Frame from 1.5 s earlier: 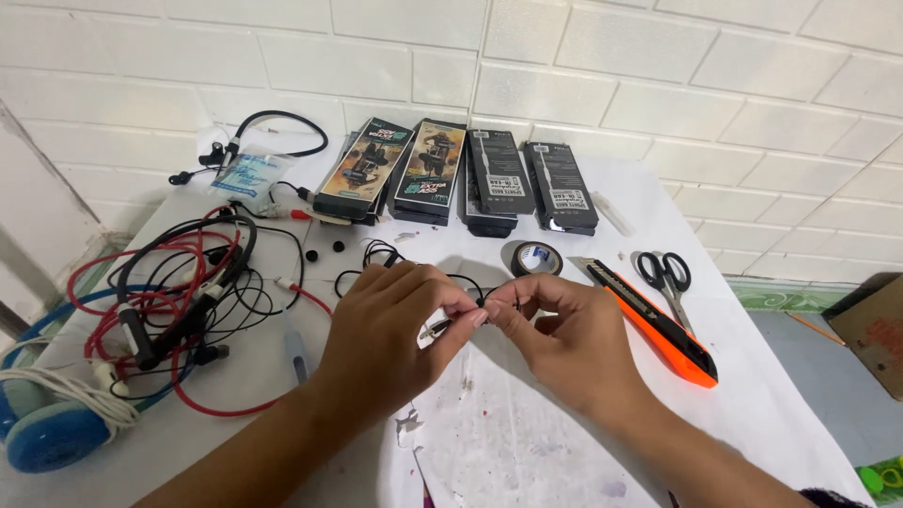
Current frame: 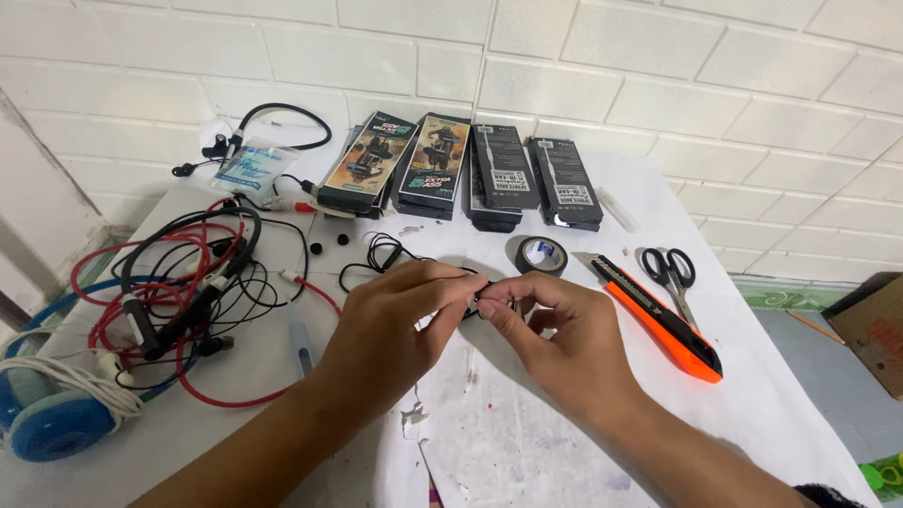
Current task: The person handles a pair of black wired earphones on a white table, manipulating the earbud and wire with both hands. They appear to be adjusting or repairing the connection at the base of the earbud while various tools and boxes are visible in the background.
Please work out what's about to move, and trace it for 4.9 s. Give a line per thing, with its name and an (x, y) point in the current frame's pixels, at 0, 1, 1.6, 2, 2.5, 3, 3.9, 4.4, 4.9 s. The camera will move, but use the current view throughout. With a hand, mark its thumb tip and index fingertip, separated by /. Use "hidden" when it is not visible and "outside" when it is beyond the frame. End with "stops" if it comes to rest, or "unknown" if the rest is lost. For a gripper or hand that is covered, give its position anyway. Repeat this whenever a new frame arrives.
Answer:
left hand: (469, 297)/(485, 279) (478, 309)/(476, 292) (475, 305)/(475, 298) (480, 311)/(469, 308) (471, 308)/(469, 302) (463, 289)/(487, 277) (472, 298)/(491, 288) (476, 302)/(486, 293) (459, 284)/(476, 270)
right hand: (483, 306)/(482, 299) (487, 307)/(483, 299) (490, 314)/(488, 311) (487, 316)/(482, 311) (486, 312)/(488, 306) (456, 315)/(463, 312) (477, 299)/(474, 300) (486, 304)/(479, 310) (507, 292)/(496, 271)

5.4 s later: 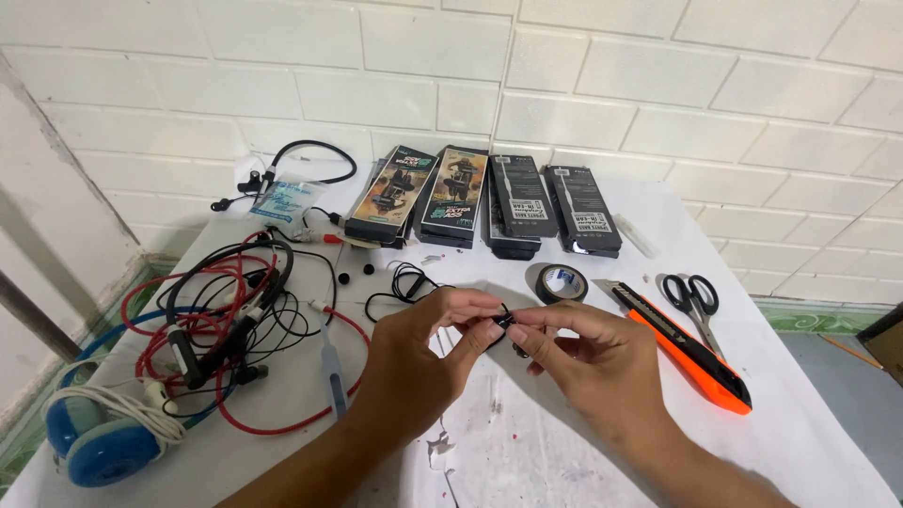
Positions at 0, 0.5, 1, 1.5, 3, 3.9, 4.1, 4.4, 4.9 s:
left hand: (497, 329)/(496, 304) (493, 321)/(497, 307) (496, 326)/(492, 324) (498, 330)/(493, 336) (507, 333)/(499, 326) (506, 334)/(502, 337) (509, 342)/(502, 343) (507, 341)/(496, 336) (507, 337)/(499, 335)
right hand: (514, 332)/(513, 316) (510, 338)/(512, 323) (514, 336)/(514, 334) (516, 333)/(519, 337) (520, 329)/(522, 296) (515, 345)/(512, 299) (513, 351)/(512, 306) (518, 356)/(515, 313) (532, 347)/(524, 298)

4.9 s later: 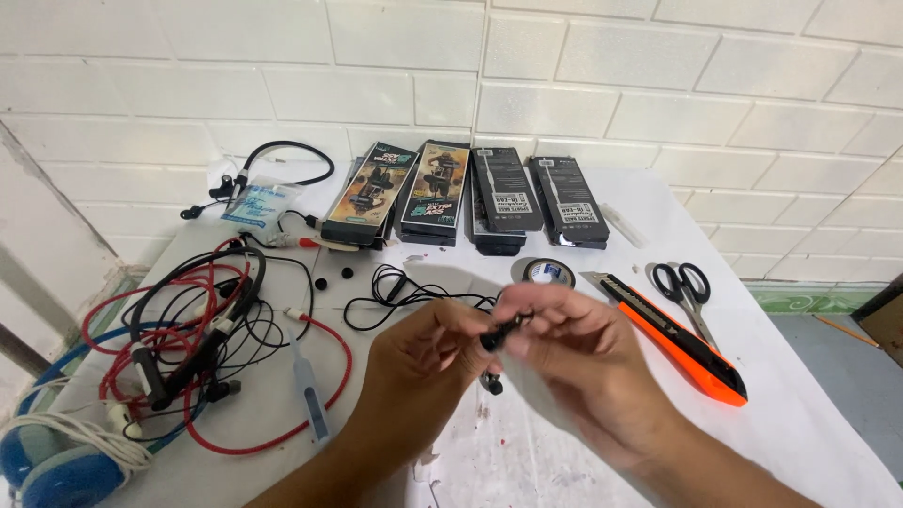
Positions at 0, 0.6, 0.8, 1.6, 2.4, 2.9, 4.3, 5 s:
black wired earphones: (494, 336) (497, 322) (496, 319) (497, 318) (495, 321) (494, 322) (494, 330) (495, 330)
left hand: (489, 340)/(481, 338) (485, 335)/(485, 327) (485, 336)/(485, 331) (486, 333)/(493, 329) stops
right hand: (515, 350)/(506, 298) (534, 315)/(531, 277) (530, 316)/(529, 283) (522, 315)/(497, 294) (511, 328)/(518, 283) (504, 334)/(513, 297) (510, 337)/(520, 302) (507, 347)/(527, 319)

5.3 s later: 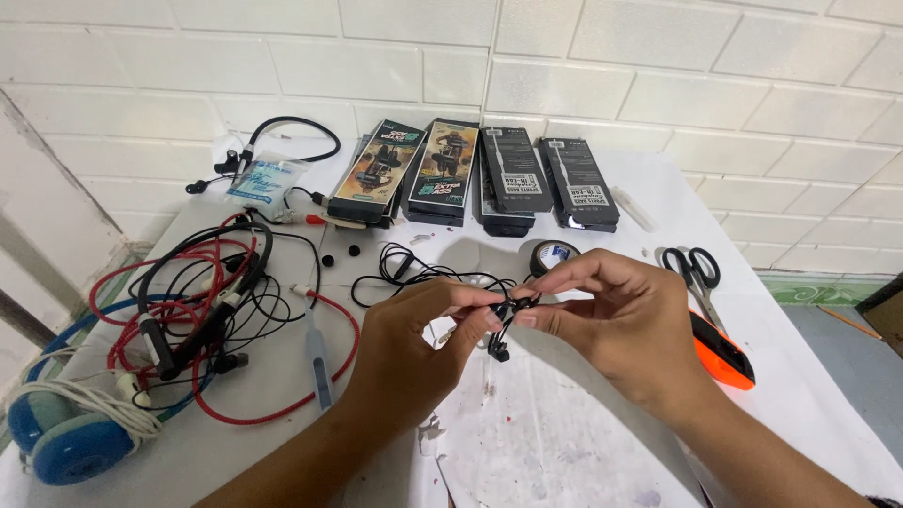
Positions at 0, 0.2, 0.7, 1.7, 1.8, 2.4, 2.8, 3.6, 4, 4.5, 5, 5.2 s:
right hand: (519, 322)/(538, 293) (523, 314)/(530, 280) (528, 309)/(524, 277) (524, 302)/(517, 293) (522, 305)/(515, 296) (523, 308)/(517, 302) (516, 313)/(533, 301) (522, 318)/(530, 283) (524, 313)/(541, 289) (519, 316)/(536, 296) stops

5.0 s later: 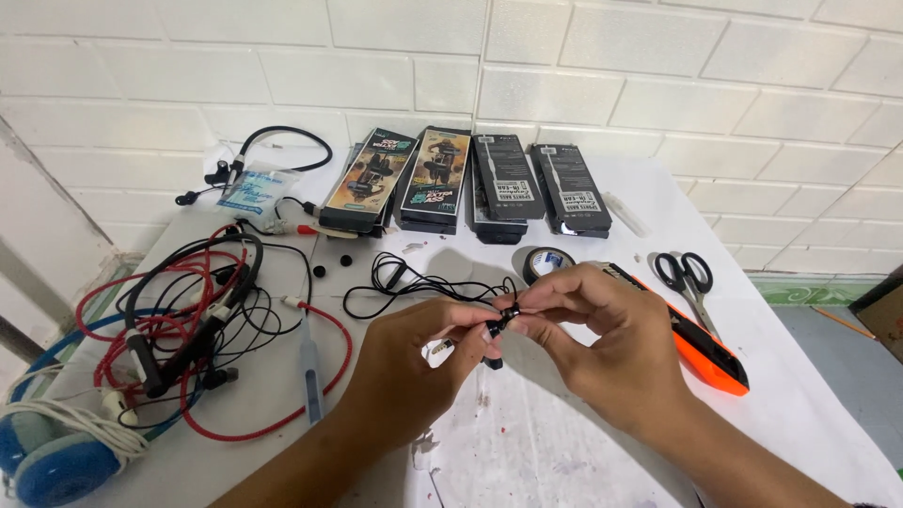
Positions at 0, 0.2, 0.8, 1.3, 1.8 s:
right hand: (510, 325)/(528, 307) (509, 325)/(528, 308) (513, 330)/(538, 319) (516, 329)/(539, 315) (506, 336)/(526, 327)

